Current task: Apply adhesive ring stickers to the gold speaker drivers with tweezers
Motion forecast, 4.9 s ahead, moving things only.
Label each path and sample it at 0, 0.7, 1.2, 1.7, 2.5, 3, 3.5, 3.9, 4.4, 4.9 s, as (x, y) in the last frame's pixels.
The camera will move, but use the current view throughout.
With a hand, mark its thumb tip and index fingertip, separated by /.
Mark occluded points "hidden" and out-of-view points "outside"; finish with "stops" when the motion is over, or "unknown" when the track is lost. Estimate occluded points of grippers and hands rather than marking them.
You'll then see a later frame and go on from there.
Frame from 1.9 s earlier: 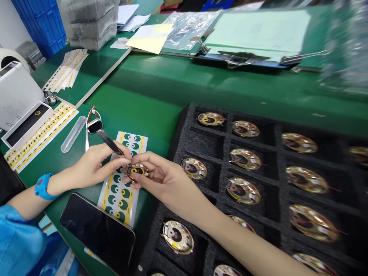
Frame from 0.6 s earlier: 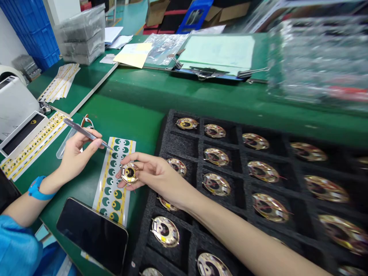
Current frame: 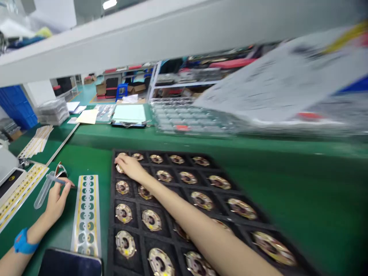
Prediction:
metal tweezers: (60, 181) (57, 180) (76, 182) (80, 176) (77, 177) (79, 179) (81, 181) (83, 181) (75, 186) (75, 186)
clipboard with handwritten sheets: hidden hidden hidden hidden hidden hidden (190, 238) (164, 220) (167, 218) (166, 207)
black pen: hidden hidden hidden hidden hidden hidden (186, 171) (151, 170) (160, 162) hidden
left hand: (70, 183)/(71, 186) (69, 186)/(69, 181) (74, 188)/(78, 186) (74, 181)/(80, 178) (71, 182)/(76, 181) unknown
right hand: (111, 159)/(112, 156) (116, 155)/(119, 152) (105, 148)/(108, 143) unknown

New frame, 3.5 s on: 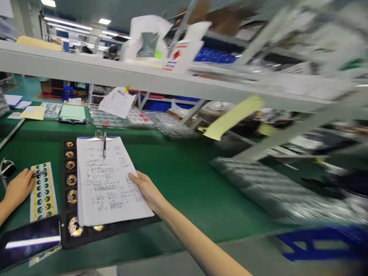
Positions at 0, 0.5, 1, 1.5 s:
metal tweezers: (36, 174) (38, 174) (29, 180) (29, 180)
clipboard with handwritten sheets: (108, 179) (98, 178) (98, 173) (97, 164)
black pen: (105, 145) (90, 150) (95, 146) hidden
left hand: (34, 177)/(34, 178) (39, 177)/(41, 171) (95, 188)/(90, 168) (95, 178)/(88, 183)
right hand: (125, 172)/(122, 174) (110, 171)/(114, 173) (94, 153)/(91, 149) unknown

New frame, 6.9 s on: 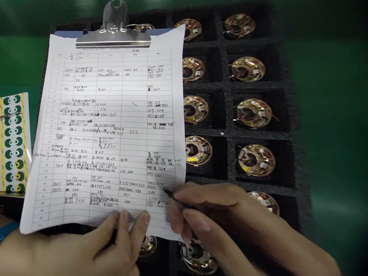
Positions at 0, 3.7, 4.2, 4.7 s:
black pen: (193, 211) hidden hidden (224, 257)
left hand: (127, 266)/(121, 241) (144, 253)/(145, 228) (139, 256)/(142, 230) (137, 257)/(136, 230)

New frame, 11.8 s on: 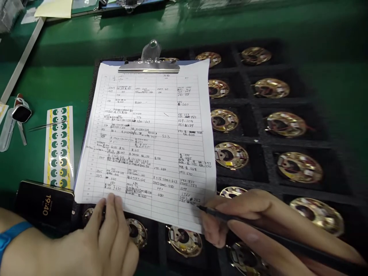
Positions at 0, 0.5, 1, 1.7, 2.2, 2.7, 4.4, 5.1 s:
clipboard with handwritten sheets: (149, 138) (145, 132) (149, 137) (153, 132) (157, 133) (158, 131) (149, 131) (141, 131)
black pen: hidden (304, 239) (114, 203) (119, 207) (117, 200) hidden (265, 238) (299, 262)
left hand: (124, 243)/(121, 228) (101, 226)/(95, 212) (107, 229)/(97, 214) (104, 231)/(99, 213) (107, 235)/(102, 212) (106, 232)/(106, 210) (122, 239)/(117, 219) (200, 265)/(173, 249)

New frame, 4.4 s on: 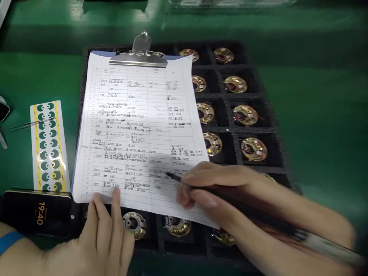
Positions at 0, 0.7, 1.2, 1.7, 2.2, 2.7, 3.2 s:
clipboard with handwritten sheets: (141, 126) (132, 127) stops
black pen: (259, 219) (272, 229) (249, 222) (230, 216) stops
left hand: (125, 236)/(118, 217) (194, 245)/(170, 235) (189, 253)/(160, 234) (199, 256)/(162, 237) (195, 250)/(163, 236) (192, 251)/(161, 232) (192, 251)/(161, 233)
right hand: (193, 187)/(187, 192) (208, 197)/(224, 220) unknown

